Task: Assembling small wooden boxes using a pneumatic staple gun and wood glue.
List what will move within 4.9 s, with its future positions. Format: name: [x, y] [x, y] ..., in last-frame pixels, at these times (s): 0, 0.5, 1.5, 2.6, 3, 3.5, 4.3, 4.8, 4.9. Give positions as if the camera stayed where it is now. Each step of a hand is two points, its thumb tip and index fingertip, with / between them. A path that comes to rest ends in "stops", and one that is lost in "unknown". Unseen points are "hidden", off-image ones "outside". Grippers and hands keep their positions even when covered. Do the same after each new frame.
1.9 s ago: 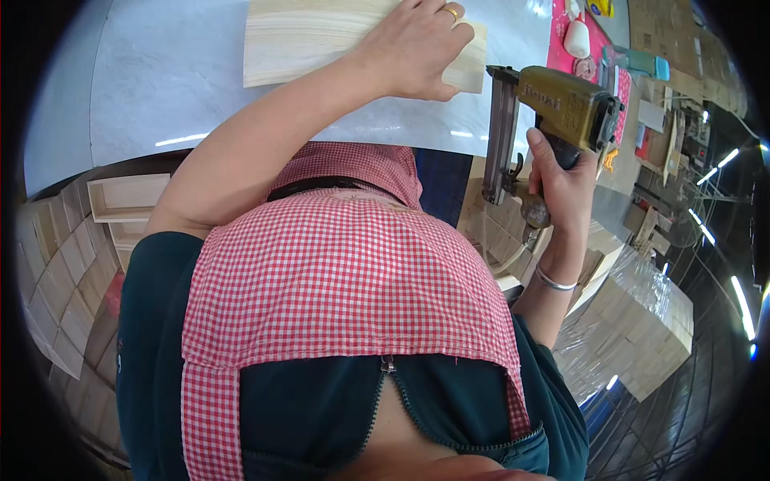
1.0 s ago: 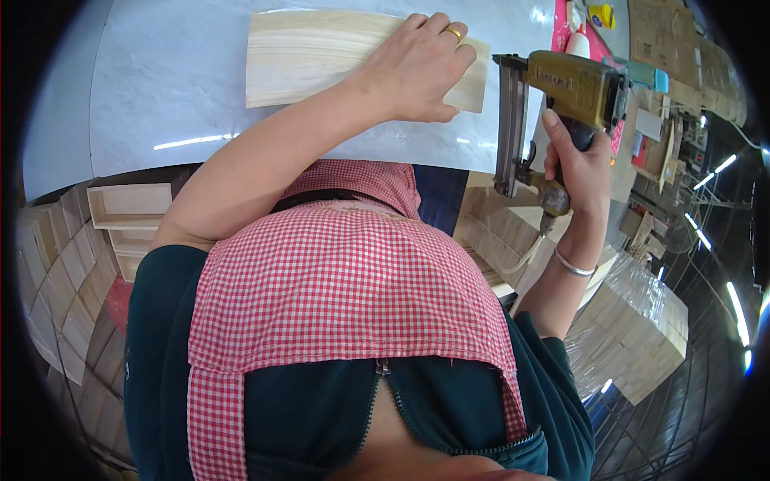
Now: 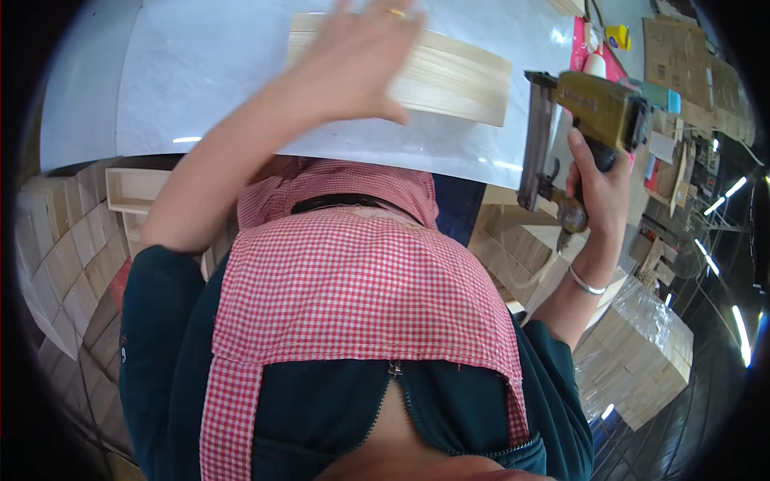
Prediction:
small wooden box: [403, 72] [439, 26] [470, 29] [502, 1] outside outside [426, 15] stops
pneumatic staple gun: [587, 123] [573, 119] [585, 115] [577, 69] [562, 31] outside outside outside outside
left hand: [441, 78]/[458, 1] [386, 56]/[383, 7] [415, 63]/[410, 11] [459, 35]/outside [445, 26]/outside [412, 36]/outside outside outside outside
right hand: [571, 135]/[571, 152] [556, 136]/[558, 151] [560, 128]/[560, 141] [545, 109]/[549, 95] [534, 70]/[543, 70] [521, 44]/[533, 46] [504, 4]/[521, 17] outside/[516, 19] outside/[517, 21]

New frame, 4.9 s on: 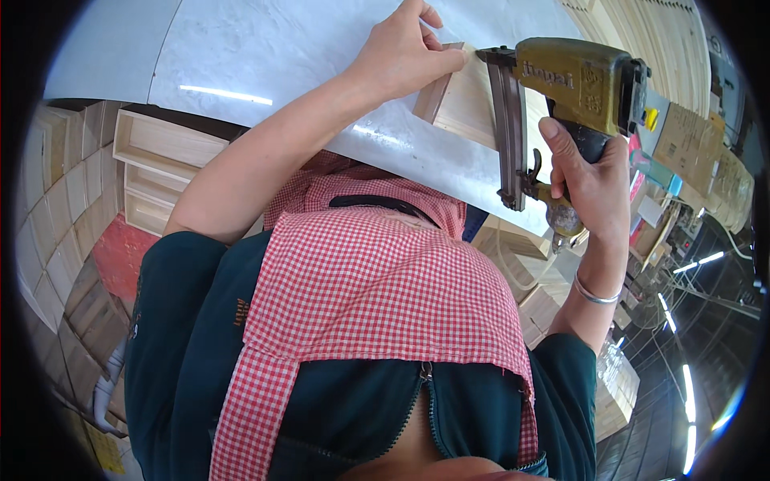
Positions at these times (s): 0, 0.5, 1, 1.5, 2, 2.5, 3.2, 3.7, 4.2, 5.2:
small wooden box: [476, 103] [505, 119] [489, 113] [483, 112] [499, 75] [339, 14] [170, 184] [181, 172] [183, 170] [198, 170]
pneumatic staple gun: [565, 103] [599, 155] [593, 148] [590, 150] [594, 203] [582, 203] [590, 220] stops
left hand: [460, 54]/[436, 31] [481, 107]/[502, 57] [476, 130]/[510, 84] [471, 138]/[512, 90] [465, 98]/[488, 41] [322, 40]/[303, 22] [188, 232]/[171, 207] [188, 204]/[179, 191] [186, 201]/[177, 193] [134, 120]/[158, 135]
right hand: [541, 127]/[552, 141] [583, 161]/[583, 178] [571, 156]/[574, 173] [570, 160]/[571, 181] [576, 214]/[587, 207] [575, 206]/[586, 208] [274, 233]/[264, 195] [287, 208]/[289, 176] [307, 203]/[309, 175] [616, 89]/[611, 96]

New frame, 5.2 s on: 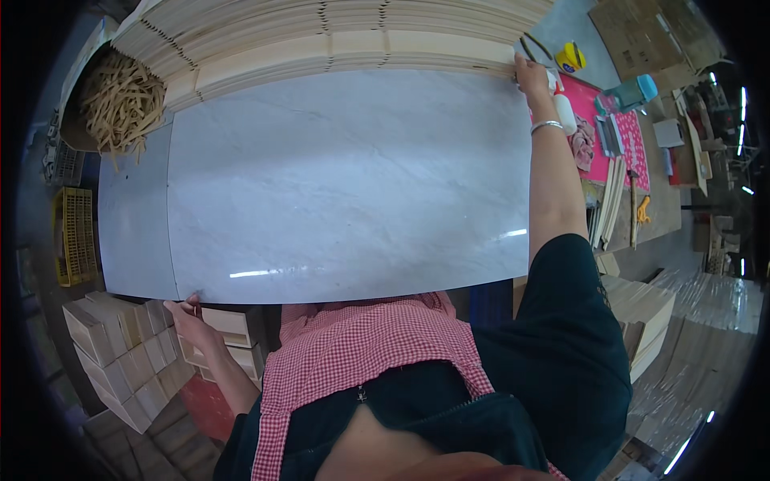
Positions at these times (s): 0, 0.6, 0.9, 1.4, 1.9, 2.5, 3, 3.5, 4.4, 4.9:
pneumatic staple gun: [590, 198] [590, 198] [590, 198] [590, 198] [571, 202] [563, 210] [586, 191] [594, 215] stops
grooved wooden strip: [359, 46] [366, 50] [350, 62] [367, 199] [363, 206] [364, 212] [366, 211] [355, 208] [365, 161] [370, 212]
left hand: [168, 302]/[189, 309] [194, 216]/[198, 211] [244, 77]/[259, 93] [235, 223]/[245, 222] [242, 256]/[254, 264] [235, 262]/[242, 255] [268, 254]/[262, 198] [244, 242]/[244, 210] [258, 205]/[251, 173] [266, 245]/[252, 209]
right hand: [516, 59]/[522, 69] [528, 53]/[525, 73] [533, 73]/[524, 89] [546, 194]/[547, 200] [568, 218]/[576, 219] [604, 214]/[610, 220] [564, 210]/[587, 199] [475, 209]/[467, 179] [489, 186]/[485, 153] [489, 222]/[492, 187]

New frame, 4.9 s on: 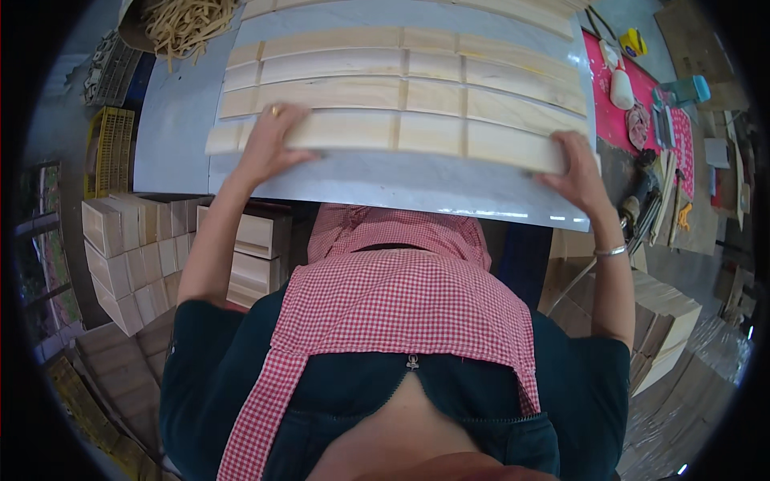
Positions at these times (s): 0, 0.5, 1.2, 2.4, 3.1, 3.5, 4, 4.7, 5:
grooved wooden strip: [427, 133] [424, 172] [429, 150] [442, 153] [453, 149] stops
grooved wooden strip: [432, 65] [432, 65] [432, 65] [432, 65] [432, 65] [432, 65] [432, 65] [446, 61] [450, 62]
grooved wooden strip: [430, 40] [430, 40] [430, 40] [445, 33] [456, 34] stops
left hand: [314, 147]/[308, 108] [310, 178]/[306, 146] [251, 140]/[225, 130] unknown
right hand: [544, 169]/[552, 132] [538, 198]/[548, 173] [579, 178]/[590, 171] [451, 41]/[459, 28] [598, 170]/[600, 169] [596, 167]/[596, 166] [604, 129]/[605, 129] [592, 93]/[592, 93] [595, 96]/[596, 93]

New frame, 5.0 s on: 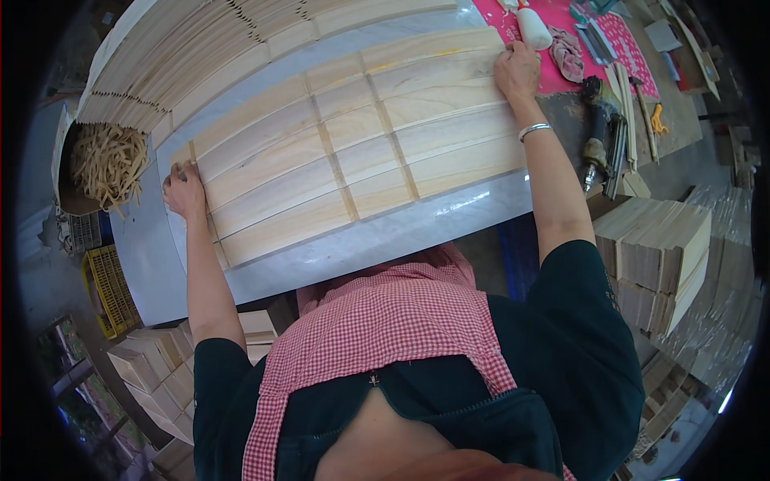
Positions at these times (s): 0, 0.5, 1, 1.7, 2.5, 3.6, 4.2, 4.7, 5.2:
white glue bottle with red nozzle: [533, 28] [533, 28] [533, 28] [533, 28] [533, 28] [552, 30] [519, 24] [521, 28] [550, 37]
left hand: [187, 163]/[175, 166] [182, 200]/[172, 201] [189, 204]/[180, 205] [191, 204]/[179, 199] [194, 200]/[183, 191] [262, 158]/[244, 132] [191, 145]/[178, 150] [184, 158]/[172, 167] [199, 143]/[181, 143]
right hand: [507, 50]/[507, 45] [524, 76]/[523, 70] [515, 74]/[520, 71] [515, 64]/[524, 73] [519, 62]/[526, 71] [541, 31]/[560, 40] [533, 30]/[535, 37] [527, 27]/[530, 34] [562, 40]/[558, 41]

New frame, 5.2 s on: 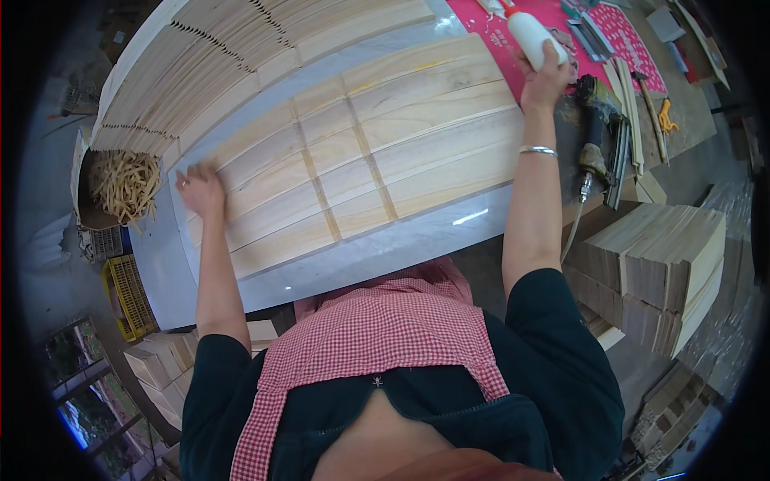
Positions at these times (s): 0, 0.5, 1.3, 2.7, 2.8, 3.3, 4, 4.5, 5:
white glue bottle with red nozzle: [534, 40] [547, 74] [529, 61] [574, 135] [576, 141] [590, 188] [565, 129] [553, 104] [533, 63]
left hand: [208, 165]/[191, 164] [424, 116]/[394, 71] unknown
right hand: [548, 41]/[547, 43] [562, 70]/[560, 77] [542, 52]/[543, 65] [587, 126]/[588, 137] [591, 134]/[590, 143] [603, 181]/[602, 186] [577, 124]/[580, 135] [564, 96]/[568, 110] [542, 52]/[550, 69]

